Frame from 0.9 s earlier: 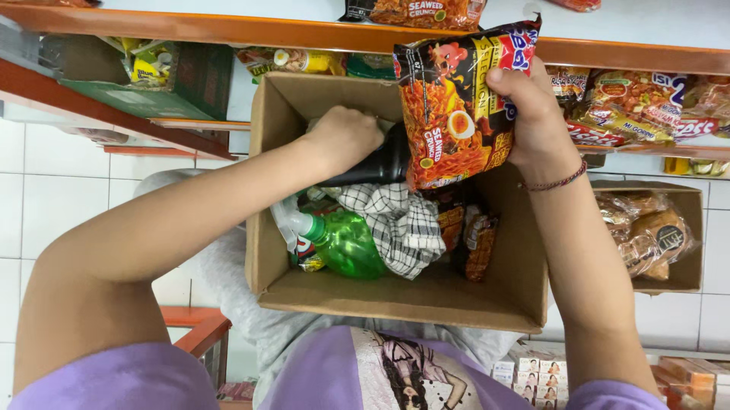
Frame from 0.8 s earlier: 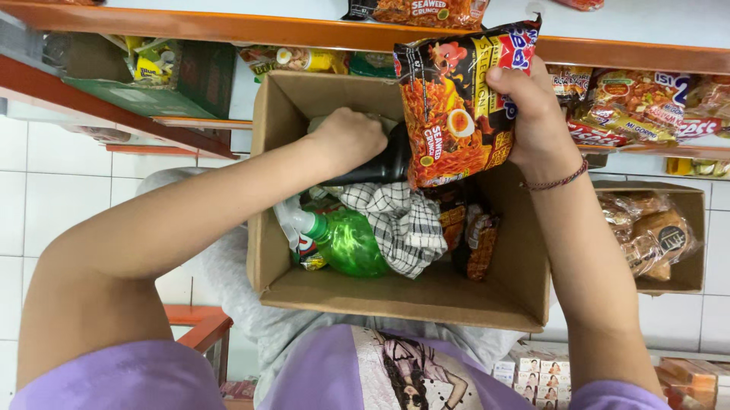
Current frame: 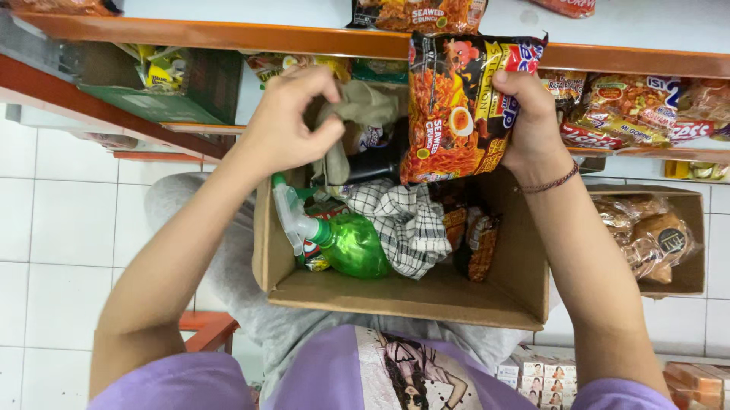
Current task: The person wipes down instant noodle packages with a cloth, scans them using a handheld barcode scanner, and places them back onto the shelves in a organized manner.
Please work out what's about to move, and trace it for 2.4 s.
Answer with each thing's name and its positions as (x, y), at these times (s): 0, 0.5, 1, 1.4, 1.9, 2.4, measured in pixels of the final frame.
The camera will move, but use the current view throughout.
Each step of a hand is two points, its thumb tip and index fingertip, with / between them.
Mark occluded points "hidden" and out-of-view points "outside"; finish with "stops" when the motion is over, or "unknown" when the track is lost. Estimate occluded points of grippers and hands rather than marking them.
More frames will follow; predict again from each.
black and orange instant noodle packet: (468, 106) (445, 89) (425, 139) (434, 139) (477, 78) (542, 85)
olive green cloth: (356, 114) (373, 4) (384, 82) (403, 89) (421, 165) (359, 162)
left hand: (336, 119)/(330, 106) (419, 74)/outside (412, 122)/(388, 23) (421, 128)/(406, 38) (442, 193)/(500, 174) (348, 208)/(403, 137)
right hand: (498, 76)/(472, 55) (468, 46)/(444, 19) (474, 121)/(442, 141) (502, 109)/(445, 83) (600, 63)/(544, 19) (643, 74)/(601, 23)

